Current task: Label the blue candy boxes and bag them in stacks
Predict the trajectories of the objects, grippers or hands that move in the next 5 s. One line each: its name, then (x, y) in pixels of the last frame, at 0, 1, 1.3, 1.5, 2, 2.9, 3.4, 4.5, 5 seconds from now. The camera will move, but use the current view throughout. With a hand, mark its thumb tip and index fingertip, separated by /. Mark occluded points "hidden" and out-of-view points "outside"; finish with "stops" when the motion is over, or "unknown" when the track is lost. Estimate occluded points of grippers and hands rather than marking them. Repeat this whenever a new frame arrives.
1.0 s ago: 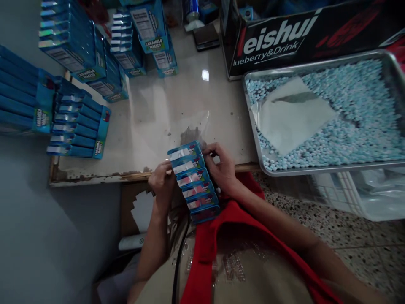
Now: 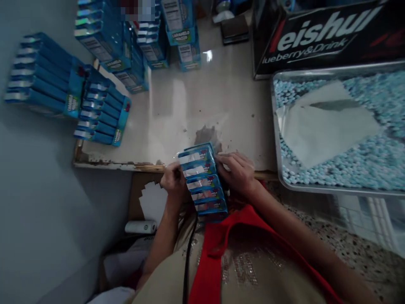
pack of blue candy boxes: (202, 182) (211, 185) (226, 186) (220, 183) (217, 143) (216, 139) (215, 142) (232, 69) (232, 69)
pack of blue candy boxes: (103, 115) (103, 115) (103, 115) (103, 115) (103, 115) (103, 115) (103, 115) (103, 115) (144, 136)
clear plastic bag: (199, 137) (202, 137) (221, 152) (219, 174) (218, 144) (216, 141) (216, 144) (233, 69) (233, 69)
left hand: (182, 167)/(180, 167) (195, 174)/(192, 177) (212, 197)/(205, 199) (209, 214)/(207, 216) (204, 187)/(195, 175) (206, 172)/(209, 159) (224, 183)/(197, 141) (192, 114)/(166, 85) unknown
right hand: (216, 162)/(213, 161) (227, 169)/(224, 171) (247, 193)/(250, 203) (253, 215)/(258, 225) (231, 180)/(243, 153) (229, 169)/(228, 170) (216, 173)/(227, 143) (283, 149)/(288, 139) (294, 142)/(288, 146)

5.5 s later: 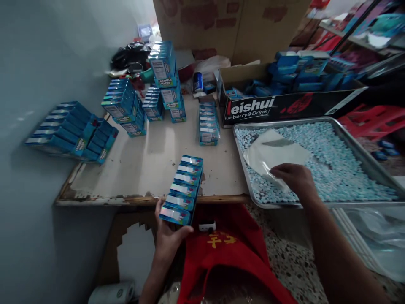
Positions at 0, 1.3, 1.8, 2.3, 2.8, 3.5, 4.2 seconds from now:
pack of blue candy boxes: (182, 190) (195, 213) (190, 208) (189, 206) (194, 206) (199, 201) (195, 183)
clear plastic bag: (267, 162) (185, 164) (180, 151) (180, 152) (189, 163) (197, 199) (195, 184)
left hand: (178, 213)/(167, 199) (179, 168)/(180, 173) (175, 170)/(175, 173) (172, 184)/(173, 184) (174, 191)/(175, 198) (194, 243)/(185, 216) (192, 218)/(192, 207)
right hand: (272, 171)/(272, 172) (192, 172)/(193, 172) (203, 169)/(202, 171) (202, 177)/(199, 178) (204, 184)/(202, 189) (214, 238)/(211, 212) (211, 213)/(205, 202)

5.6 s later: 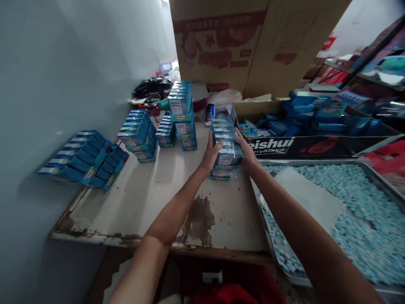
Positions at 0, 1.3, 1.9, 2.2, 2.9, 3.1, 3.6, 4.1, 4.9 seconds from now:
pack of blue candy boxes: (181, 100) (183, 215) (198, 235) (197, 248) (203, 266) stops
clear plastic bag: hidden (307, 201) (302, 202) (319, 200) (190, 184) (186, 196) (188, 196) (185, 195) (199, 193)
right hand: (235, 136)/(230, 126) (303, 228)/(295, 226) (311, 206)/(317, 223) (354, 202)/(345, 203) (193, 193)/(195, 197) (190, 198)/(194, 199) (189, 204)/(192, 197) unknown

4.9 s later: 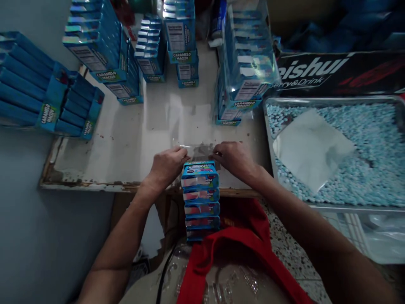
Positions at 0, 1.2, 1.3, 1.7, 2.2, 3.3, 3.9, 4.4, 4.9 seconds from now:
pack of blue candy boxes: (201, 199) (205, 201) (206, 200) (206, 197) (205, 195) (216, 188) (216, 187) (217, 194) (220, 191)
clear plastic bag: (199, 139) (201, 123) (201, 123) (201, 137) (198, 142) (214, 171) (214, 168) (217, 177) (218, 181)
left hand: (184, 158)/(182, 160) (179, 183)/(185, 180) (179, 187)/(185, 185) (182, 171)/(181, 172) (181, 182)/(188, 184) (206, 205)/(208, 204) (204, 208)/(205, 208) (201, 220)/(202, 208) (215, 234)/(198, 192)
right hand: (214, 156)/(215, 157) (227, 189)/(223, 193) (224, 194)/(219, 196) (222, 173)/(219, 178) (222, 184)/(220, 191) (239, 186)/(235, 187) (243, 205)/(247, 196) (248, 216)/(246, 199) (237, 240)/(244, 196)

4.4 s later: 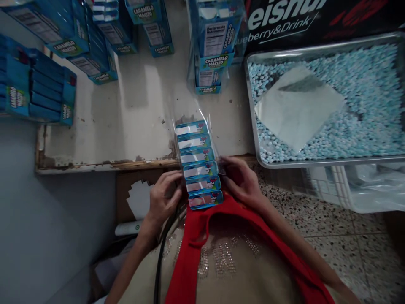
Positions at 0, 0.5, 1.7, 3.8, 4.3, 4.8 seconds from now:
pack of blue candy boxes: (199, 165) (201, 161) (186, 126) outside stops
pack of blue candy boxes: (144, 11) (144, 11) (144, 11) outside outside (108, 67)
clear plastic bag: (196, 148) (197, 150) (187, 128) outside stops
left hand: (181, 187)/(182, 177) (196, 198)/(178, 164) (190, 171)/(169, 148) outside outside (143, 100)/(39, 64)
right hand: (225, 179)/(221, 163) (216, 201)/(219, 160) (203, 163)/(206, 146) outside (266, 132)/(273, 116) (279, 127)/(271, 130)

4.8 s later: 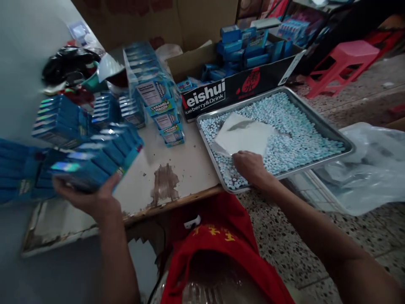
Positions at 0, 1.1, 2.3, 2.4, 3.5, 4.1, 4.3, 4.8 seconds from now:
pack of blue candy boxes: (100, 158) (170, 221) (172, 218) (172, 218) (155, 219) (160, 217) (163, 217) (169, 213)
clear plastic bag: (240, 140) (126, 164) (147, 177) (151, 175) (134, 166) (144, 177) (144, 169) (140, 161)
left hand: (122, 172)/(57, 170) (152, 274)/(158, 222) (143, 179)/(145, 180) (145, 178)/(146, 180) (127, 195)/(131, 197) (134, 209)/(130, 206) (136, 201)/(133, 201) (145, 194)/(133, 196)
right hand: (237, 159)/(235, 162) (136, 168)/(135, 173) (147, 177)/(148, 174) (147, 180)/(147, 173) (154, 182)/(154, 184) (163, 193)/(157, 193) (165, 187)/(162, 187) (164, 184)/(161, 186)

